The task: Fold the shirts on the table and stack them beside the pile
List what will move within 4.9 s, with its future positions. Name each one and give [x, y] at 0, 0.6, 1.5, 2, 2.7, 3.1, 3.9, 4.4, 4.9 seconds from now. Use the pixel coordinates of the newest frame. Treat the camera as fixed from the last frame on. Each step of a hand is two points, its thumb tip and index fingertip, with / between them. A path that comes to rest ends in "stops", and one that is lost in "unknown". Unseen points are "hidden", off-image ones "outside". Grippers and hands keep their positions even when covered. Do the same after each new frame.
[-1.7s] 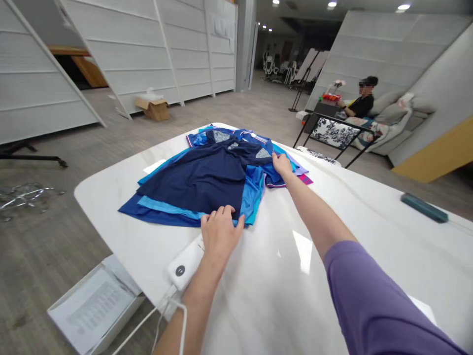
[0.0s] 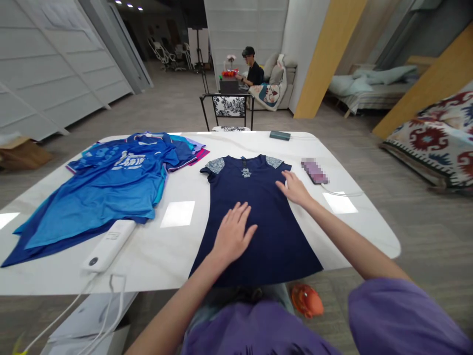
navy T-shirt with patterned shoulders: [251, 215] [241, 228] [233, 222] [258, 214] [255, 204] [256, 205] [244, 203] [241, 205] [242, 210]
left hand: [255, 227]/[253, 210] [204, 269]/[198, 247] [203, 276]/[203, 281] [259, 259]/[262, 242] [267, 255]/[272, 240] [304, 265]/[297, 257] [265, 258]/[263, 261] [260, 260]/[263, 240] [231, 284]/[237, 254]
right hand: [278, 183]/[281, 173] [220, 195]/[225, 182] [213, 156]/[214, 155] [241, 165]/[242, 158] [268, 154]/[272, 151] [281, 163]/[282, 161] [249, 147]/[254, 150] [239, 161]/[244, 157] [257, 244]/[250, 224]

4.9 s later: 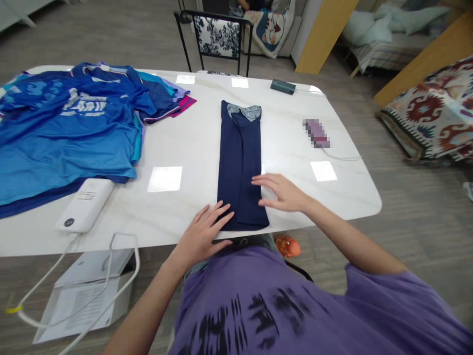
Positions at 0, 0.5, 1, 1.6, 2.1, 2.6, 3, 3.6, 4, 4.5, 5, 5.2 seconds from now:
navy T-shirt with patterned shoulders: [241, 168] [241, 190] [249, 194] [242, 159] [242, 162] [318, 181] [321, 185] [326, 168] stops
blue Yantai Marathon T-shirt: [67, 133] [67, 133] [67, 133] [67, 133] [67, 133] [67, 133] [67, 133] [80, 138] [90, 143] [102, 144] [211, 173] [232, 172]
left hand: [229, 237]/[236, 212] [221, 254]/[236, 247] [225, 190]/[232, 179] [253, 184]/[252, 163] [254, 198]/[255, 195] [345, 220]/[339, 219] [345, 246]/[343, 220] [131, 166]/[119, 157] [104, 166]/[110, 168] [105, 162]/[107, 165] [269, 219]/[264, 211] [244, 209]/[244, 191]
right hand: [258, 203]/[249, 184] [278, 243]/[259, 236] [282, 187]/[280, 193] [250, 159]/[250, 146] [260, 152]/[263, 148] [339, 172]/[339, 168] [318, 178]/[321, 162] unknown

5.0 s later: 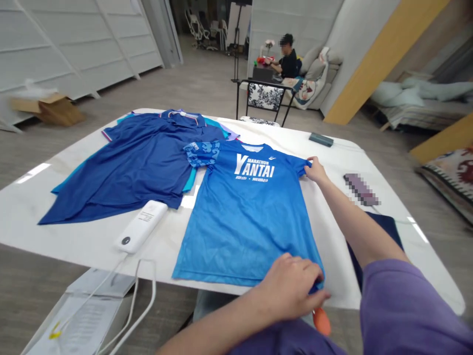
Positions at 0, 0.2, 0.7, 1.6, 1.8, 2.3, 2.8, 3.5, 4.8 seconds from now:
blue Yantai Marathon T-shirt: [248, 212] [271, 217] [268, 221] [268, 221] [268, 221] [267, 218] [292, 218] [279, 223] [269, 212]
left hand: [327, 296]/[317, 280] [294, 272]/[291, 248] [237, 235]/[236, 212] [224, 209]/[216, 205] [214, 255]/[203, 255] [222, 270]/[221, 276] [309, 284]/[304, 272] [270, 257]/[274, 228] [315, 283]/[318, 281]
right hand: [302, 167]/[307, 160] [313, 193]/[317, 179] [315, 230]/[318, 204] [256, 163]/[258, 162] [216, 162]/[222, 158] [227, 143]/[230, 146] [298, 157]/[301, 155] [253, 153]/[256, 146] [320, 162]/[323, 156]

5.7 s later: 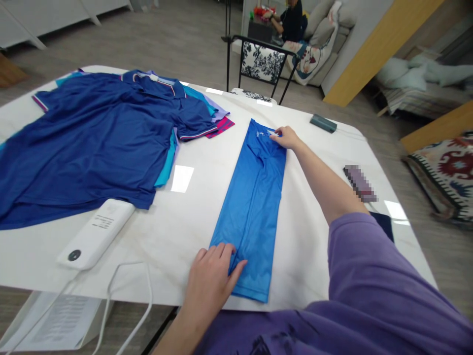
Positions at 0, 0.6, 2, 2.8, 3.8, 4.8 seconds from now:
blue Yantai Marathon T-shirt: [253, 205] [251, 207] [247, 198] [247, 203] [263, 267] [259, 208]
left hand: [242, 261]/[237, 259] [240, 269]/[241, 263] [253, 134]/[251, 133] [265, 149]/[263, 137] outside [253, 183]/[248, 170]
right hand: [269, 137]/[273, 134] [265, 137]/[264, 135] [289, 131]/[289, 128] [283, 140]/[284, 135] outside [282, 183]/[294, 175]

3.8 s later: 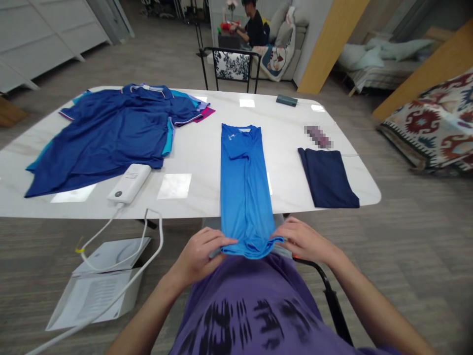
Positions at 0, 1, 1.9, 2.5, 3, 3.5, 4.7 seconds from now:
blue Yantai Marathon T-shirt: [245, 187] [243, 166] [303, 107] [330, 174] stops
dark blue polo shirt with striped trim: [111, 133] [111, 133] [111, 133] [111, 133] [111, 133] [111, 133] [119, 122]
left hand: [223, 247]/[236, 241] [232, 141]/[227, 135] [307, 75]/[280, 65] [314, 150]/[306, 140] [208, 151]/[201, 147] [155, 154]/[146, 152] [146, 152]/[146, 138]
right hand: [277, 241]/[270, 240] [254, 140]/[263, 134] [349, 90]/[350, 92] [347, 153]/[354, 143] [313, 167]/[316, 151] [202, 134]/[202, 133] [198, 94]/[201, 92]

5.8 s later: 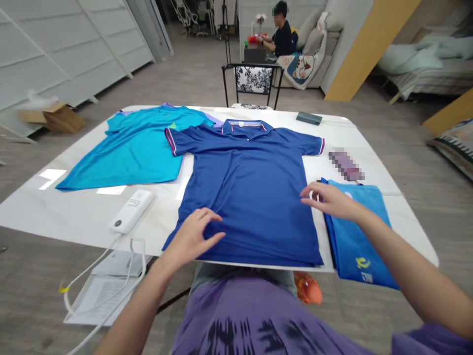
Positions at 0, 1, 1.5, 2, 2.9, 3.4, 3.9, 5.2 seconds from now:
dark blue polo shirt with striped trim: [248, 192] [236, 194] [235, 197] [228, 194] [209, 197] [250, 196] [265, 199] [263, 197]
left hand: [222, 231]/[221, 223] [145, 255]/[146, 251] [172, 221]/[177, 210] [162, 240]/[154, 238] [150, 255]/[150, 258] [233, 273]/[231, 264] [239, 231]/[239, 206] [238, 234]/[235, 201]
right hand: [303, 201]/[302, 198] [349, 270]/[347, 261] [297, 227]/[292, 213] [175, 144]/[181, 143] [173, 124]/[178, 125] [253, 112]/[257, 115] [269, 139]/[278, 127] [249, 116]/[251, 114]

